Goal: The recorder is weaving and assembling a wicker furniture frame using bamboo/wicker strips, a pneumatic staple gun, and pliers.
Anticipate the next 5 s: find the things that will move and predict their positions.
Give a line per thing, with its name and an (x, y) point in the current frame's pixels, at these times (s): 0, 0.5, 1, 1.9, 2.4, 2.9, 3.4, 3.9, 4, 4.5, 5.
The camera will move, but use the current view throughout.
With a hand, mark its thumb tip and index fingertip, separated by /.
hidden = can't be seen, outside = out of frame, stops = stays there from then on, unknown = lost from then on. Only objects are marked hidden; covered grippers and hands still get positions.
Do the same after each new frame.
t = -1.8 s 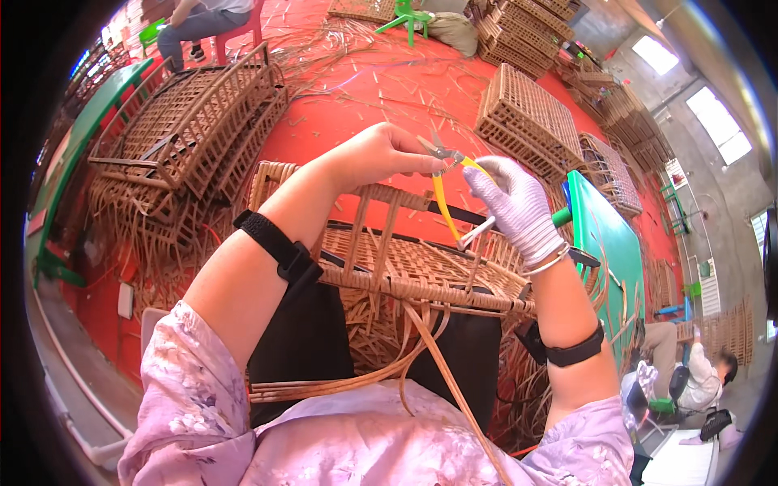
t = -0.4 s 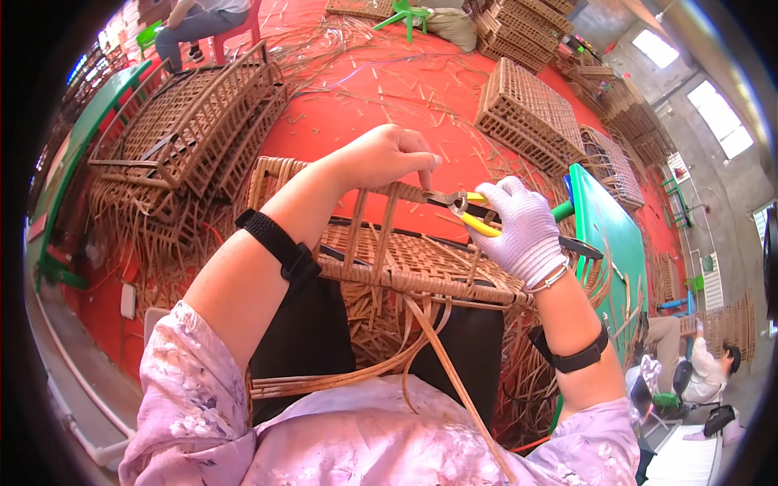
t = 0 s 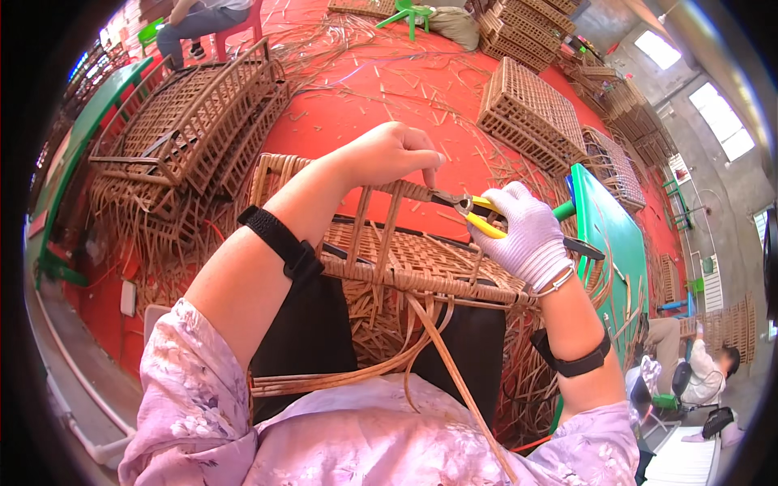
yellow-handled cutting pliers: (474, 211) (468, 210) (470, 206) (517, 226) (605, 322) (605, 330) (606, 339) stops
partly woven wicker frame with black rim: (413, 245) (414, 246) (416, 244) (419, 249) (438, 254) (416, 253) (416, 248) (417, 246) (422, 243) stops
long tan wicker strip: (452, 371) (452, 371) (452, 371) (452, 371) (452, 371) (452, 371) (502, 322) (465, 213) (455, 183) (432, 169) (426, 208)
left hand: (441, 163)/(427, 180) (440, 164)/(428, 181) (438, 157)/(426, 175) (433, 163)/(414, 174) (428, 165)/(408, 174) (432, 168)/(414, 176) (442, 172)/(424, 179) (439, 168)/(417, 176) (437, 167)/(414, 176) (417, 135)/(401, 157) (434, 198)/(429, 187)
right hand: (474, 227)/(489, 204) (469, 230)/(480, 198) (458, 223)/(478, 192) (508, 241)/(537, 217) (598, 323)/(613, 326) (581, 269)/(585, 257) (409, 327)/(405, 308) (439, 216)/(451, 217) (440, 186)/(455, 190) (422, 156)/(440, 176) (418, 187)/(431, 208)

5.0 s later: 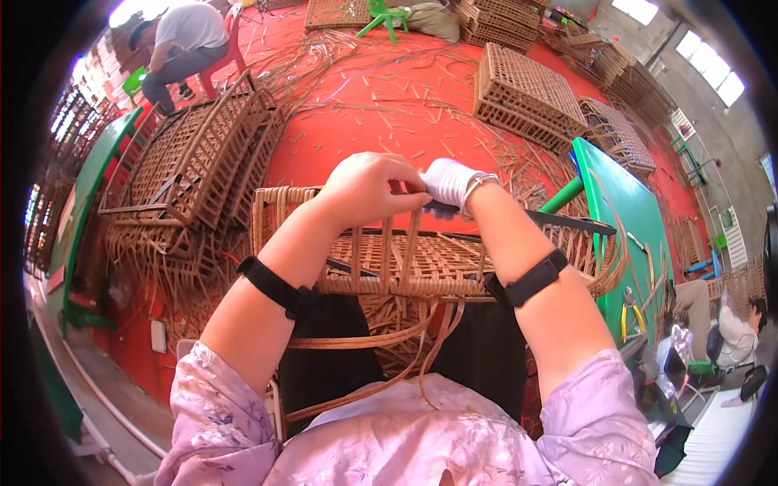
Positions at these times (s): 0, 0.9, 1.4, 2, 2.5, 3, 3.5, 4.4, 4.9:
partly woven wicker frame with black rim: (425, 252) (431, 255) (435, 250) (444, 253) (443, 254) (441, 253) (439, 250) stops
long tan wicker strip: (417, 213) (415, 224) (415, 230) (415, 241) stops
left hand: (425, 201)/(420, 190) (416, 198)/(410, 187) (393, 274)/(388, 257) (395, 281)/(393, 279) (402, 289)/(391, 289) (408, 277)/(397, 284) (407, 259)/(392, 267) (414, 221)/(397, 242) (411, 201)/(396, 225)
right hand: (412, 192)/(429, 210) (421, 212)/(412, 232) (419, 210)/(412, 231) (411, 209)/(407, 230) (411, 207)/(406, 228) (420, 219)/(418, 240) (421, 224)/(418, 247) (427, 246)/(422, 271) (419, 247)/(414, 263)

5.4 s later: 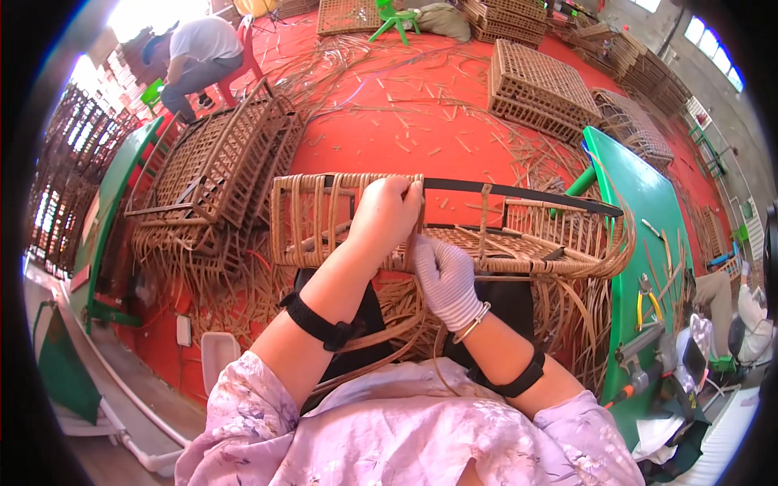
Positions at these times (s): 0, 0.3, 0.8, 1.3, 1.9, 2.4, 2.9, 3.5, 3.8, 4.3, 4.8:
partly woven wicker frame with black rim: (447, 228) (444, 230) (444, 234) (438, 232) (437, 234) (435, 234) (435, 232) (431, 234) (435, 231) (436, 234) (444, 235)
long tan wicker strip: (417, 227) (419, 227) (428, 223) (433, 157) (431, 185) (416, 201) (429, 195) (431, 178) (433, 178) (432, 174) (433, 199)
left hand: (419, 185)/(401, 204) (414, 188)/(402, 207) (416, 182)/(415, 176) (416, 183)/(414, 176) (425, 189)/(425, 178) (429, 188)/(423, 180) (427, 182)/(422, 181) (425, 180)/(421, 176) (430, 189)/(434, 175) (436, 193)/(437, 184) (438, 192)/(434, 190)
right hand: (417, 240)/(414, 252) (417, 252)/(419, 264) (429, 241)/(439, 268) (437, 112)/(448, 138) (426, 168)/(441, 166) (442, 216)/(443, 200) (435, 200)/(444, 214) (430, 159)/(452, 168) (423, 167)/(447, 173) (451, 179)/(453, 172) (437, 198)/(431, 207)

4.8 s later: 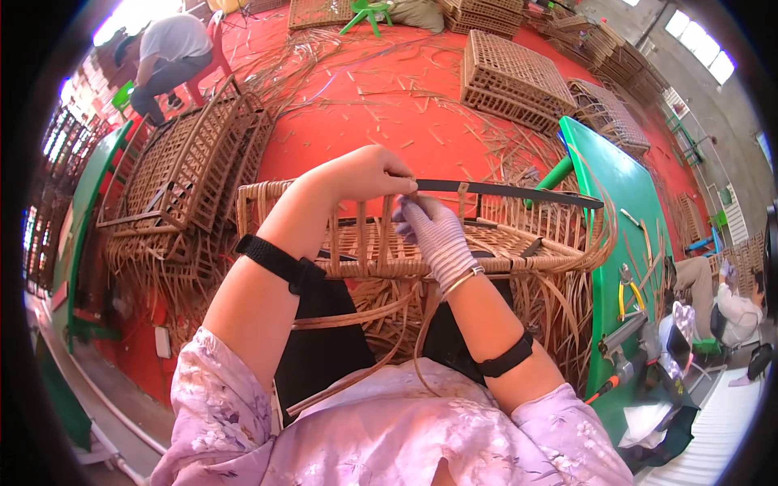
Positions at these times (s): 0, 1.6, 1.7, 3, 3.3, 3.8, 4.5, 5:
partly woven wicker frame with black rim: (419, 234) (451, 235) (454, 233) (418, 235) (417, 237) (405, 240) stops
grey pneumatic staple gun: (625, 340) (625, 340) (625, 340) (640, 355) (667, 301) (526, 199) (509, 198) (509, 199)
left hand: (412, 190)/(407, 187) (416, 169)/(394, 193) (410, 166)/(388, 190) (427, 174)/(407, 198) (430, 173)/(409, 197) (431, 176)/(414, 198) stops
right hand: (410, 195)/(404, 204) (554, 278)/(543, 284) (583, 283)/(571, 286) (663, 340)/(656, 350) (669, 310)/(666, 297) (513, 258)/(522, 238) (495, 247)/(510, 238) (494, 248)/(509, 237)

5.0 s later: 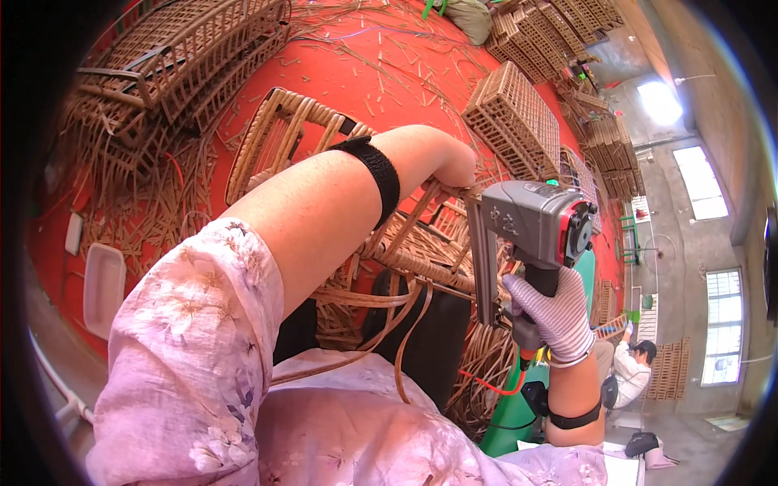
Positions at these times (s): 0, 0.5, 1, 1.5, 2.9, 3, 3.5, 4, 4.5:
yellow-handled cutting pliers: (548, 343) (548, 343) (548, 343) (548, 343) (548, 339) (554, 344) (575, 284) (496, 222) (492, 216)
partly woven wicker frame with black rim: (410, 231) (410, 227) (442, 242) (453, 250) (426, 231) (430, 233) (426, 231) (423, 232) hidden
grey pneumatic staple gun: (529, 245) (530, 257) (560, 385) (523, 399) hidden hidden hidden hidden hidden
left hand: (459, 190)/(436, 198) (458, 184)/(431, 196) (458, 175)/(420, 185) (452, 168)/(412, 178) (501, 143)/(460, 162) (503, 146)/(463, 165) (502, 152)/(466, 171) (503, 153)/(470, 175) unknown
right hand: (506, 281)/(515, 275) (512, 287)/(513, 292) (564, 383)/(561, 380) (537, 403)/(526, 405) (536, 351)/(542, 356) (540, 351)/(542, 356) (551, 287)/(568, 272) (492, 249)/(516, 226) (489, 237)/(512, 211)

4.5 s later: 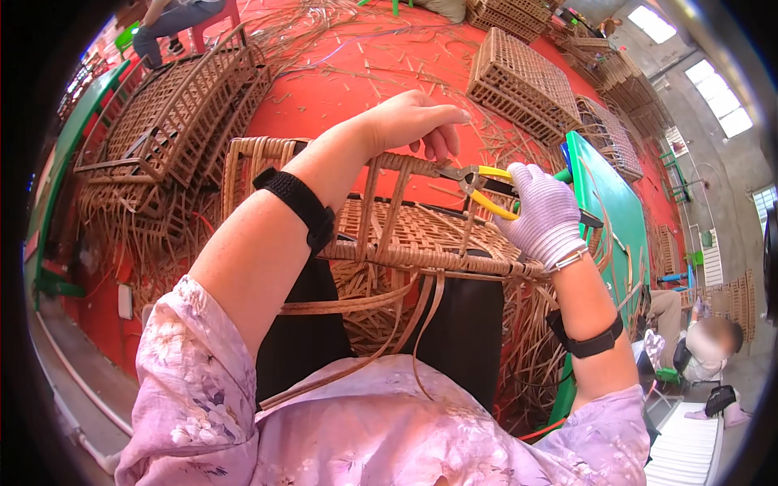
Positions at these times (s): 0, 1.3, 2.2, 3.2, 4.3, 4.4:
yellow-handled cutting pliers: (480, 186) (561, 205) (599, 326) stops
long tan wicker strip: (361, 362) (361, 362) (361, 362) (397, 346) (460, 179) (456, 166)
right hand: (499, 210)/(514, 174) (558, 225)/(583, 206) (610, 270)/(620, 263) (414, 294)/(410, 276) (457, 168)/(468, 167) (454, 153)/(465, 156)

